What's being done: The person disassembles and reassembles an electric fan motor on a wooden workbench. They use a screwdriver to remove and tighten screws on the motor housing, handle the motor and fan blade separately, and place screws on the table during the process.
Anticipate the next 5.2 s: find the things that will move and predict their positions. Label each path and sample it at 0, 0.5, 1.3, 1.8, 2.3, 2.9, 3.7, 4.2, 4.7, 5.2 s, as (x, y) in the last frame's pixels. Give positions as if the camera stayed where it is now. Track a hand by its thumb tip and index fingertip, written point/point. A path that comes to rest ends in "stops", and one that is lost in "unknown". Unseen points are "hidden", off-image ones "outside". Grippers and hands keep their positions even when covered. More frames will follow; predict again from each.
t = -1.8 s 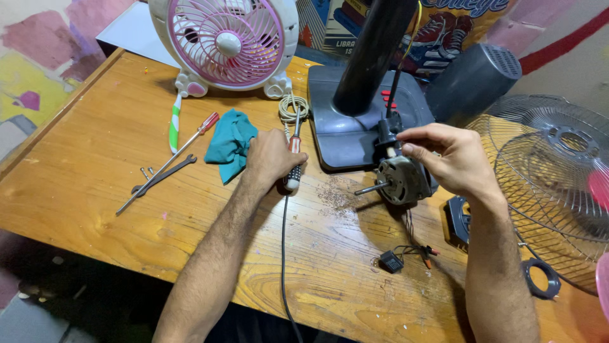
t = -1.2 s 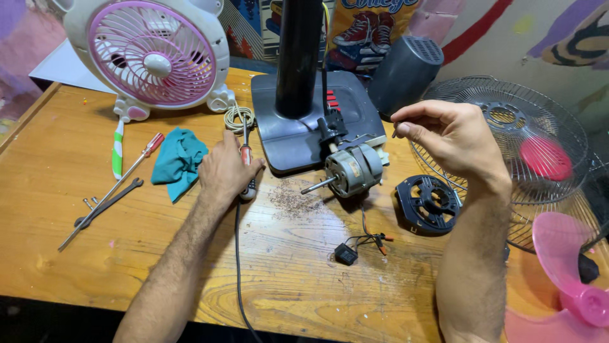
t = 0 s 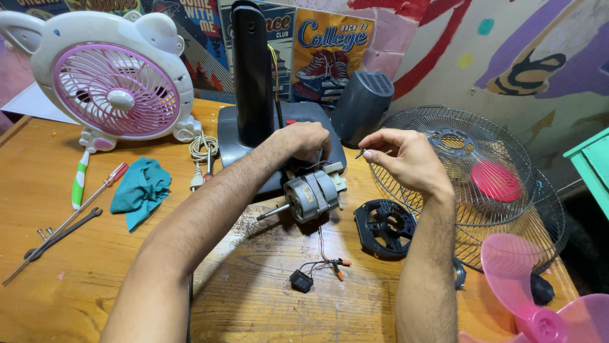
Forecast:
black round plastic motor cover: (384, 228) (384, 228) (384, 228) (384, 228) (384, 228) (384, 228) (386, 214) (386, 226) (369, 233) (369, 233)
small dark screw: (360, 153) (362, 153) (368, 152) (363, 157) (383, 180) (428, 235) (427, 239) (423, 243) hidden hidden
left hand: (311, 158)/(324, 161) (313, 157)/(321, 160) (327, 150)/(330, 148) (343, 173)/(344, 168) (342, 237)/(347, 232) (398, 268)/(402, 261) (408, 255)/(409, 250) (377, 225)/(370, 219) (290, 174)/(282, 172) (290, 225)/(277, 187)
right hand: (365, 155)/(363, 145) (367, 154)/(365, 145) (372, 152)/(368, 142) (369, 154)/(370, 151) (391, 182)/(388, 172) (441, 232)/(434, 228) (437, 236)/(435, 233) (413, 215)/(412, 206) (353, 189)/(357, 170) (321, 197)/(332, 160)

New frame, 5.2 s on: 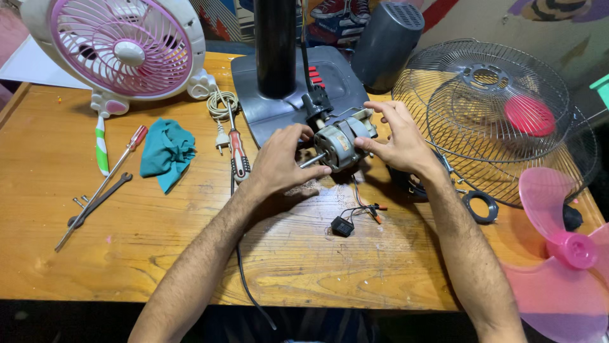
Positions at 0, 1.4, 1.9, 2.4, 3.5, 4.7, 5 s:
grey metal fan motor: (342, 143) (323, 136) (334, 133) (325, 137) (329, 137) (310, 128) (298, 133)
left hand: (327, 173)/(310, 136) (301, 134)/(288, 136) (306, 149)/(297, 142) (310, 161)/(300, 139) (322, 169)/(311, 126) (310, 160)/(297, 118) (298, 164)/(289, 125)
right hand: (356, 143)/(366, 104) (345, 129)/(349, 122) (361, 123)/(348, 135) (346, 131)/(343, 129) (346, 139)/(344, 121) (322, 141)/(324, 108) (304, 148)/(306, 115)

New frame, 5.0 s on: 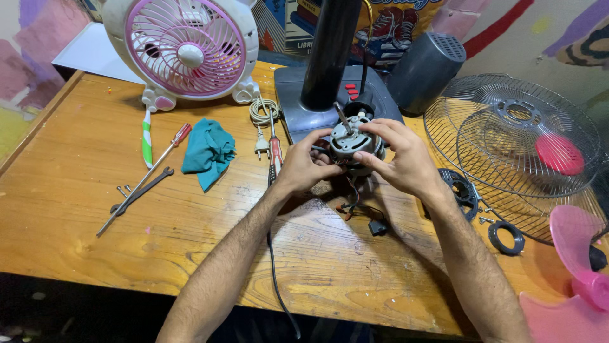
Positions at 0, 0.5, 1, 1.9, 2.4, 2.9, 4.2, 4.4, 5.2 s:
screwdriver with red, white and black handle: (275, 148) (275, 148) (275, 148) (265, 136) (258, 129) (287, 167) (292, 160) (294, 159) (297, 166)
grey metal fan motor: (356, 144) (344, 149) (342, 153) (338, 154) (344, 150) (351, 152) stops
left hand: (340, 172)/(334, 134) (334, 177)/(329, 143) (332, 179)/(324, 161) (292, 161)/(268, 135) (260, 136)/(251, 141) (271, 177)/(275, 161) (275, 168)/(279, 152) (278, 168)/(283, 152) (293, 168)/(284, 164)
right hand: (356, 158)/(361, 127) (335, 164)/(340, 134) (335, 172)/(337, 134) (331, 173)/(336, 129) (345, 183)/(345, 122) (359, 188)/(352, 126) (361, 187)/(352, 128) stops

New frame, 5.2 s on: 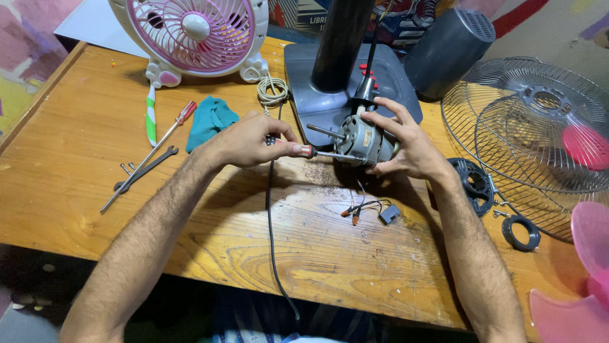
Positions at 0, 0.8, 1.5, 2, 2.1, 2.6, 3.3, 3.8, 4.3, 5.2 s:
left hand: (300, 152)/(291, 148) (299, 146)/(291, 137) (294, 151)/(287, 133) (288, 159)/(283, 139) (288, 159)/(282, 142) (291, 166)/(283, 146) (289, 162)/(282, 143) (291, 164)/(281, 144) (293, 150)/(288, 141) (298, 152)/(290, 143)
right hand: (370, 175)/(362, 117) (372, 175)/(365, 116) (372, 175)/(365, 117) (371, 176)/(364, 116) (372, 176)/(364, 116) (373, 175)/(365, 116) (373, 176)/(365, 115) (374, 176)/(366, 115) (375, 172)/(383, 130) (386, 165)/(390, 160)

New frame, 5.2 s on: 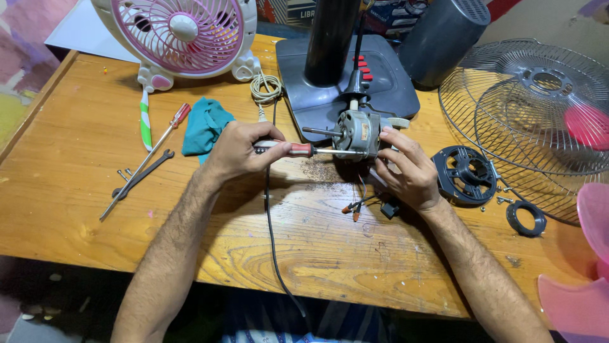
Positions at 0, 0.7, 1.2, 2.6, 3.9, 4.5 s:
screwdriver with red, white and black handle: (302, 150) (304, 154) (304, 157) (312, 160) (316, 168) (316, 176)
left hand: (289, 149)/(282, 141) (293, 157)/(285, 141) (293, 158)/(290, 147) (297, 175)/(287, 150) (309, 187)/(296, 168) (311, 200)/(305, 179)

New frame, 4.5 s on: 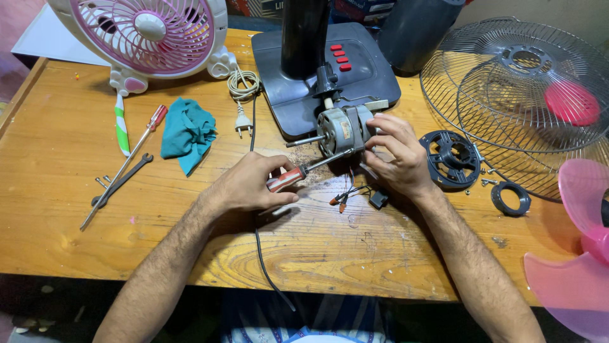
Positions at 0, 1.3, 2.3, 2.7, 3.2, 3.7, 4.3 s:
small metal motor housing fastener: hidden hidden hidden hidden (364, 158) (377, 149) (376, 150)
left hand: (293, 198)/(286, 178) (292, 192)/(289, 176) (289, 181)/(288, 175) (294, 190)/(292, 177) (291, 193)/(293, 177) (296, 189)/(298, 172) (305, 180)/(302, 165)
right hand: (368, 151)/(371, 144) (364, 155)/(370, 148) (363, 154)/(364, 145) (363, 156)/(367, 146) (369, 153)/(373, 145) (391, 138)/(387, 133) (379, 155)/(376, 149)

